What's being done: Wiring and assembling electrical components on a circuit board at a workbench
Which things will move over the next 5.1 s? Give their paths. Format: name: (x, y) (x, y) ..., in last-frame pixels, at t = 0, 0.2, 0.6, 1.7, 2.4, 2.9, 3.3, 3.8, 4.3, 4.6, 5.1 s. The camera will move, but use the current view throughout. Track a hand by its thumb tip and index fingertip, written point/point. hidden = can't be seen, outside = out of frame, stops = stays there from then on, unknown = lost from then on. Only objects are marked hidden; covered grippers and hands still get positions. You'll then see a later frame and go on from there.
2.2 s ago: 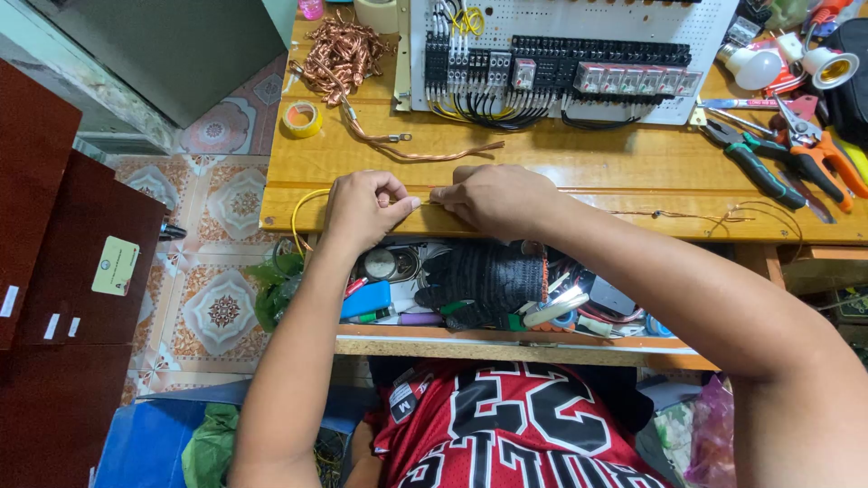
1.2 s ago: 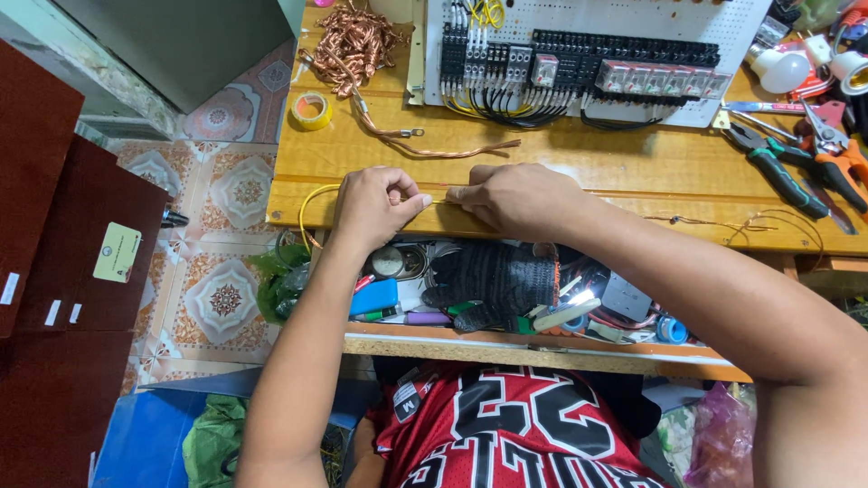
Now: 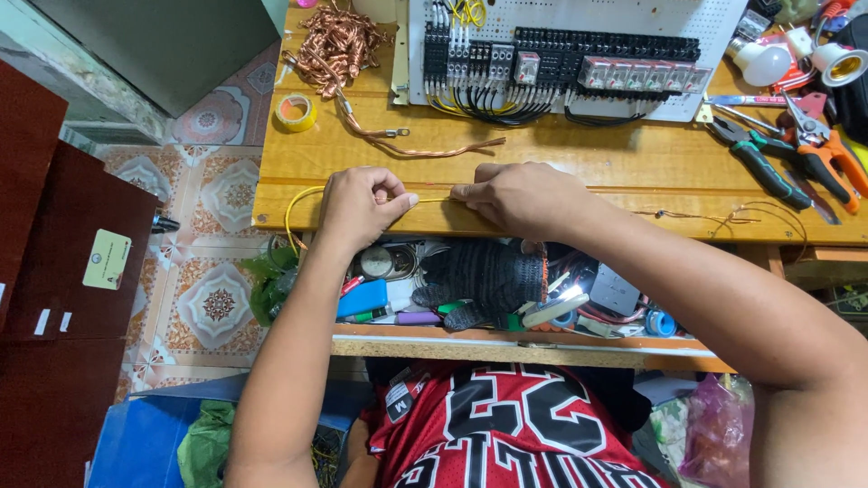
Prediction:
yellow insulated copper wire: (433, 201) (434, 201) (438, 200) (495, 195) (495, 195) (495, 195) (495, 195) (456, 198) (450, 208) (447, 214) (401, 227)
silver utility knife: hidden hidden hidden (597, 172) (588, 174) (590, 165) (587, 172) (590, 172) (584, 181) (572, 193) (421, 198)
right hand: (474, 206)/(463, 205) (476, 205)/(463, 203) (485, 207)/(472, 204) (581, 174)/(563, 141) (580, 177)/(563, 147) (588, 174)/(569, 143) (587, 172)/(568, 143) (585, 169)/(573, 139) (572, 179)/(560, 144) (542, 209)/(543, 160) (401, 223)/(410, 218)

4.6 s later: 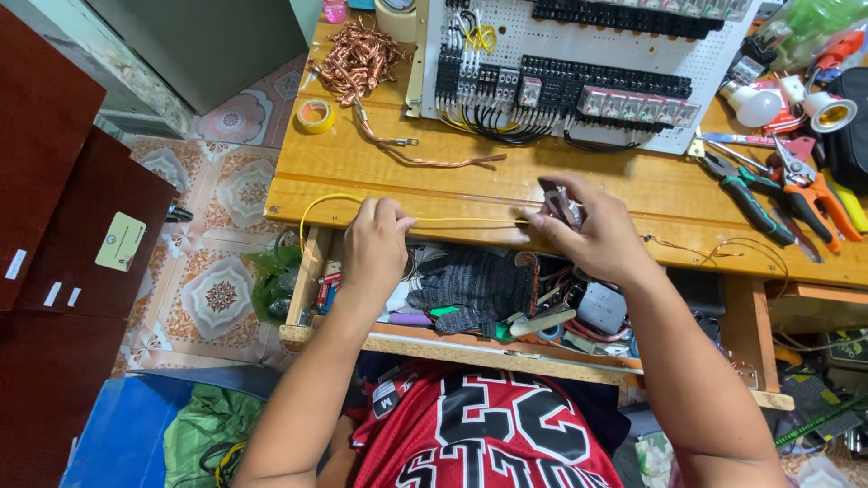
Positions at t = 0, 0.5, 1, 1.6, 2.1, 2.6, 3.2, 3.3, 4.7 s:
yellow insulated copper wire: (448, 220) (404, 226) (420, 220) (468, 191) (444, 196) (459, 197) (465, 213) (462, 211) (460, 203)
silver utility knife: (564, 209) (424, 201) (430, 177) (478, 131) (509, 201) (501, 197) (503, 207) (492, 211) hidden
left hand: (413, 218)/(397, 219) (406, 232)/(406, 240) (419, 238)/(407, 268) (472, 279)/(453, 307) (422, 191)/(389, 212) (449, 207)/(434, 207) (452, 202)/(425, 218) (451, 201)/(424, 216) (448, 197)/(437, 201)
right hand: (535, 221)/(540, 177) (404, 223)/(412, 218) (406, 201)/(406, 179) (460, 155)/(462, 142) (494, 225)/(502, 215) (485, 216)/(493, 211) (485, 214)/(480, 195) (485, 219)/(478, 209) (481, 212)/(480, 214)

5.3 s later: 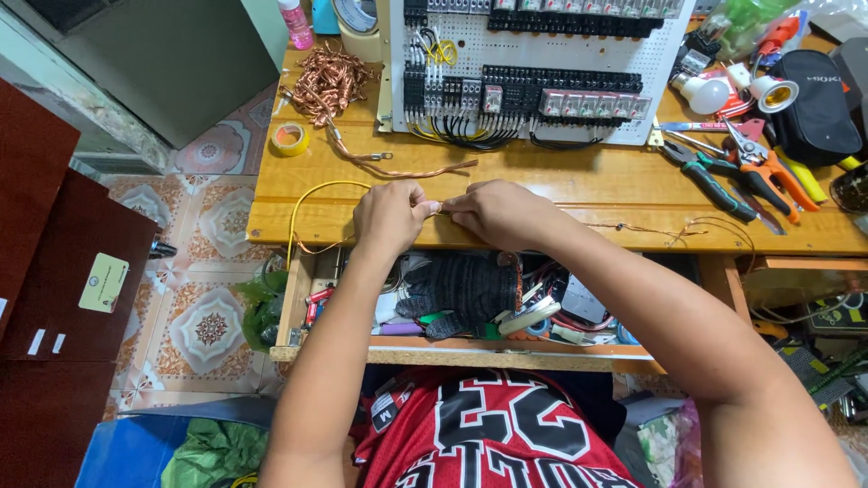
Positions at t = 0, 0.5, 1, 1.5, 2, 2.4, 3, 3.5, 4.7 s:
yellow insulated copper wire: (441, 210) (441, 209) (441, 211) (441, 211) (445, 212) (449, 212) (451, 212) (455, 212) (461, 214)
right hand: (455, 218)/(456, 221) (455, 214)/(457, 221) (460, 217)/(461, 221) (461, 215)/(461, 218) (470, 218)/(470, 220) (475, 217)/(471, 219) (486, 218)/(479, 217) (492, 217)/(485, 214) (504, 219)/(499, 216)

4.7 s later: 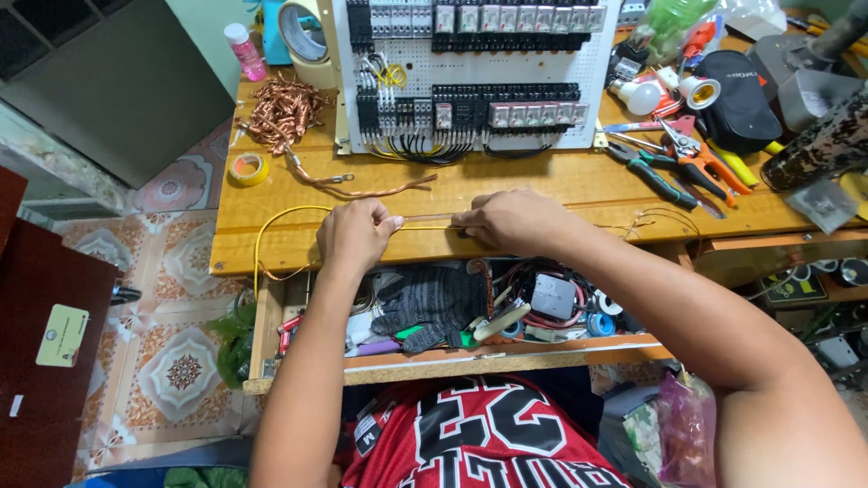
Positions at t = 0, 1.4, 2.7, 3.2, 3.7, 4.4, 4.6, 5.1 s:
yellow insulated copper wire: (426, 228) (428, 228) (436, 228) (441, 226) (434, 222) (391, 224) (409, 204) (521, 173)
silver utility knife: hidden hidden hidden hidden hidden (413, 205) (431, 177) (526, 108)
left hand: (390, 225)/(385, 229) (390, 224)/(384, 230) (392, 224)/(386, 228) (391, 222)/(384, 227) (394, 219)/(383, 222) (417, 249)/(403, 267) (431, 258)/(420, 294) (501, 323)/(481, 352)
right hand: (468, 228)/(463, 227) (477, 228)/(470, 227) (492, 230)/(487, 226) (503, 229)/(499, 226) (483, 225)/(471, 208) (392, 236)/(398, 231) (410, 206)/(419, 197) (521, 115)/(537, 119)

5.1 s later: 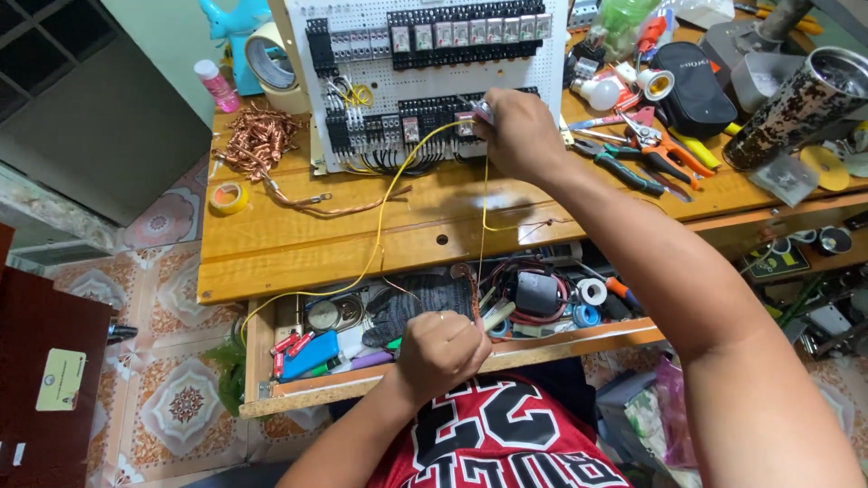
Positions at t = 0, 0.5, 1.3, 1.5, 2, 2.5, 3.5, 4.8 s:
yellow insulated copper wire: (484, 176) (439, 203) (450, 226) (455, 215) (460, 231) (450, 224) (447, 218) (446, 218)
silver utility knife: (486, 114) (483, 153) (485, 217) (487, 212) (504, 213) (478, 221) (519, 215) hidden
left hand: (478, 321)/(461, 352) (420, 290)/(410, 327) (447, 232)/(444, 228) (449, 221)/(444, 218) (444, 223)/(447, 222) (439, 226)/(441, 223) stops
right hand: (481, 121)/(496, 124) (465, 177)/(468, 160) (471, 229)/(485, 227) (473, 229)/(481, 223) (486, 229)/(488, 208) (472, 227)/(467, 219) (470, 226)/(472, 226) (465, 224)/(464, 220)

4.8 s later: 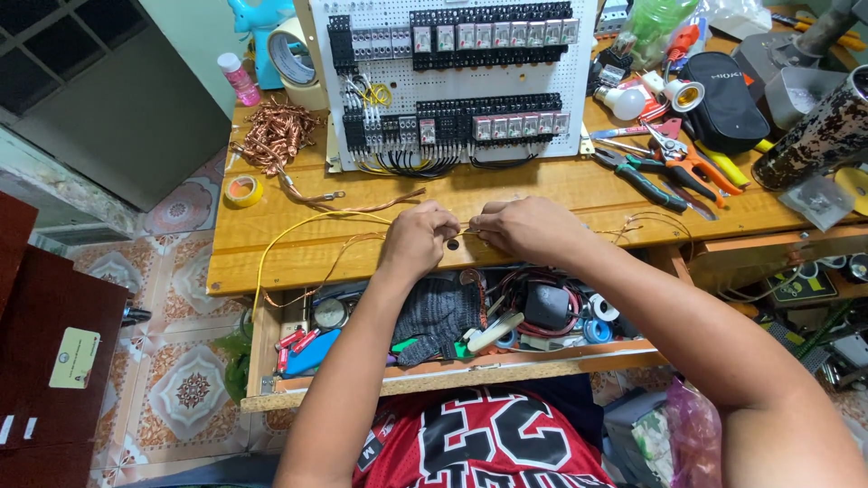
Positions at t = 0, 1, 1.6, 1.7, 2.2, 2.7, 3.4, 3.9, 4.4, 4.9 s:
yellow insulated copper wire: (464, 228) (467, 230) (468, 233) (469, 233) (472, 234) (476, 239) (475, 238) (480, 237) (482, 239) (488, 239)
silver utility knife: hidden (541, 228) (545, 229) (550, 228) hidden hidden (552, 235) (553, 236) (559, 238) (570, 240)
left hand: (454, 230)/(458, 231) (455, 231)/(460, 231) (455, 230)/(460, 231) (454, 230)/(459, 230) (453, 236)/(456, 231) (464, 243)/(464, 237) stops
right hand: (483, 235)/(482, 231) (492, 237)/(495, 235) (497, 235)/(497, 235) (501, 234)/(497, 233) (501, 238)/(498, 232) (496, 243)/(496, 239) (502, 243)/(499, 239) (506, 242)/(504, 242) (512, 243)/(508, 241) (522, 242)/(515, 242)

